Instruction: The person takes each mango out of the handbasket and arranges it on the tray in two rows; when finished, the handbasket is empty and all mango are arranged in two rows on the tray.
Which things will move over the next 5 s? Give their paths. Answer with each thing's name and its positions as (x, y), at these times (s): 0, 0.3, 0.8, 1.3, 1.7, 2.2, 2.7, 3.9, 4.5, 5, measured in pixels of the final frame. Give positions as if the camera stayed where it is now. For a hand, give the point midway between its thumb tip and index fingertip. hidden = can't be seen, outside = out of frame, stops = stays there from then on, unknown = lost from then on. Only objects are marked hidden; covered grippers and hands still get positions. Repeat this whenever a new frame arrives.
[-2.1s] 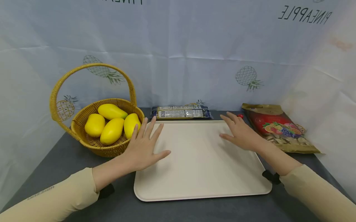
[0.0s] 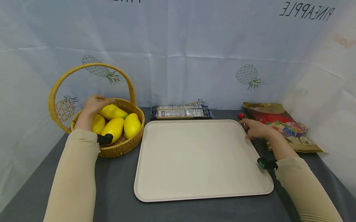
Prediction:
yellow mango: (113, 112) (113, 112) (113, 113) (115, 113) (115, 113) (115, 113) (115, 106) (164, 102) (187, 111) (197, 122)
left hand: (106, 97) (108, 102) (108, 105) (108, 111) (108, 111) (109, 112) (110, 105) (164, 104) (188, 112) (198, 122)

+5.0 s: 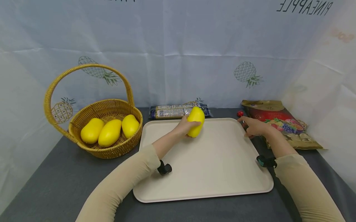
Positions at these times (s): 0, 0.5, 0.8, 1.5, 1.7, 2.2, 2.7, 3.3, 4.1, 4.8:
yellow mango: (195, 121) (204, 126) (204, 127) (203, 129) stops
left hand: (196, 121) (207, 127) (205, 127) (201, 126) (201, 127) (196, 122) (190, 109) (172, 98) (136, 84) (126, 90)

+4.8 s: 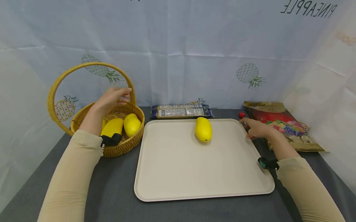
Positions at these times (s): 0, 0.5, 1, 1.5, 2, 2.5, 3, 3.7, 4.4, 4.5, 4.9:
yellow mango: (132, 125) (132, 125) (132, 125) (132, 125) (132, 125) (132, 125) (130, 124) (130, 117) (155, 104) (160, 105) (172, 109)
left hand: (129, 89) (129, 100) (132, 110) (132, 116) (132, 117) (133, 118) (131, 116) (131, 110) (155, 96) (161, 96) (172, 99)

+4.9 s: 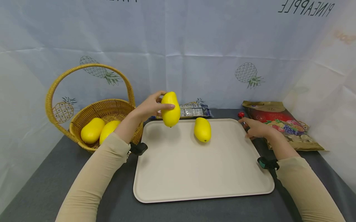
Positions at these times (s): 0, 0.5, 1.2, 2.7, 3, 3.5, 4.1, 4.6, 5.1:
yellow mango: (171, 109) (179, 120) (184, 129) stops
left hand: (171, 100) (180, 111) (185, 120) (185, 123) (186, 124) (183, 124) (176, 110) (164, 98) (142, 87)

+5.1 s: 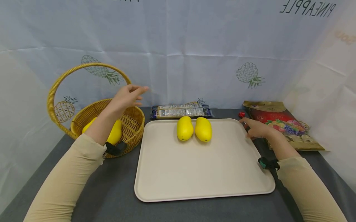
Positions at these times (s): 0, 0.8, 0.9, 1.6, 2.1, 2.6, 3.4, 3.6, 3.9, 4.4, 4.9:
yellow mango: (113, 133) (113, 133) (113, 133) (113, 133) (113, 133) (113, 135) (115, 136) (116, 135) (121, 127) (135, 114) (156, 116)
left hand: (144, 87) (124, 87) (123, 89) (122, 106) (125, 113) (126, 123) (123, 136) (123, 135) (127, 118) (138, 103) (159, 104)

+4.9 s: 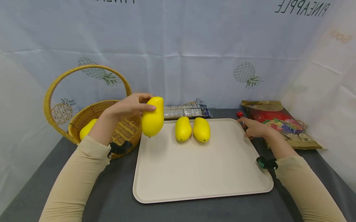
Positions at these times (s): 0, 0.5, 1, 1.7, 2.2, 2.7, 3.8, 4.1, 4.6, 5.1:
yellow mango: (153, 117) (168, 123) (183, 128) (201, 143) (208, 153) (209, 158) (210, 163) stops
left hand: (156, 105) (170, 111) (184, 116) (203, 131) (209, 143) (210, 147) (209, 154) (209, 154) (207, 153) (204, 147)

